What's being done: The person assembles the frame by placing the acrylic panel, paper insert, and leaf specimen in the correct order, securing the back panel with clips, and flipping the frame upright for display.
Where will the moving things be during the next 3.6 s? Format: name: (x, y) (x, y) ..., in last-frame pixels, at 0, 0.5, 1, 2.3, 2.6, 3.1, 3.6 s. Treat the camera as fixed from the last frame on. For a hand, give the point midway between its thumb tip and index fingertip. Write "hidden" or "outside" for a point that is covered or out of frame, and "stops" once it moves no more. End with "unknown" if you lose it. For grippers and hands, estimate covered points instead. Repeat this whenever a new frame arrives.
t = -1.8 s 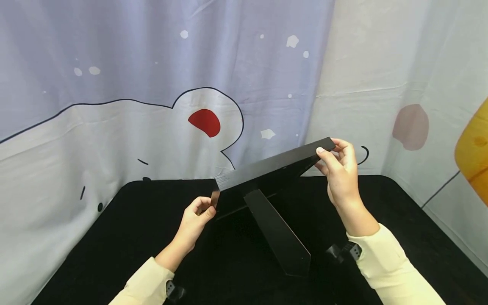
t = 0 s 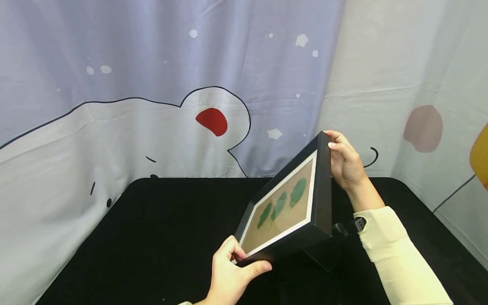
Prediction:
left hand: (255, 260) (257, 265) (246, 245) (263, 175) (269, 180) (273, 184) (268, 184)
right hand: (321, 140) (320, 140) (323, 137) (319, 207) (313, 206) (310, 205) (315, 202)

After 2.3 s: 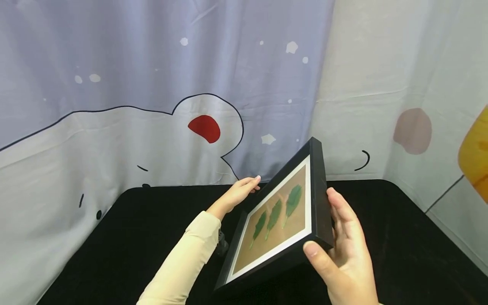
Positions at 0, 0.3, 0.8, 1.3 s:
left hand: (257, 181) (263, 185) (267, 189) (263, 189)

